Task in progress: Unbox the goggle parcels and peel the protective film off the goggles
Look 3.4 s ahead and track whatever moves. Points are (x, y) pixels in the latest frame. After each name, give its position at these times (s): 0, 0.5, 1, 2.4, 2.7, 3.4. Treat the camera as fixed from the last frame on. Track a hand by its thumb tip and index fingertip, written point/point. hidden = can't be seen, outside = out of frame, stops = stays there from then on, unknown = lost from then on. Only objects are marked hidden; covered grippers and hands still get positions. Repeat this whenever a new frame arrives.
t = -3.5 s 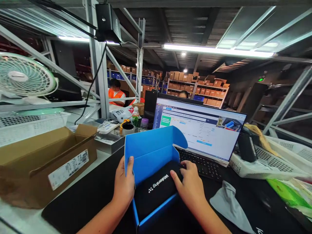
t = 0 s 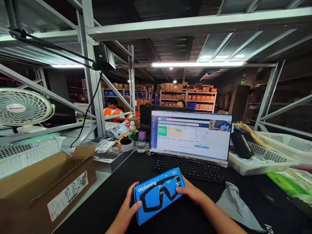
blue goggle box: (159, 194) (159, 173) (175, 175) (159, 188) stops
left hand: (140, 195)/(137, 183) (143, 174)/(149, 177) (156, 182)/(168, 186) (153, 183)/(150, 182) (155, 185)/(149, 184) (157, 186)/(148, 184)
right hand: (177, 191)/(170, 173) (191, 173)/(185, 149) (185, 171)/(178, 160) unknown

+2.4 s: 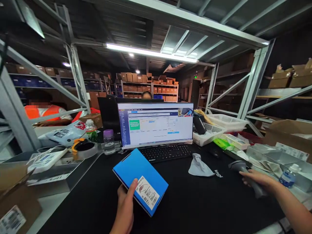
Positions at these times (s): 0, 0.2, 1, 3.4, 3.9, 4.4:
gray barcode scanner: hidden (238, 172) (188, 210) (250, 180) stops

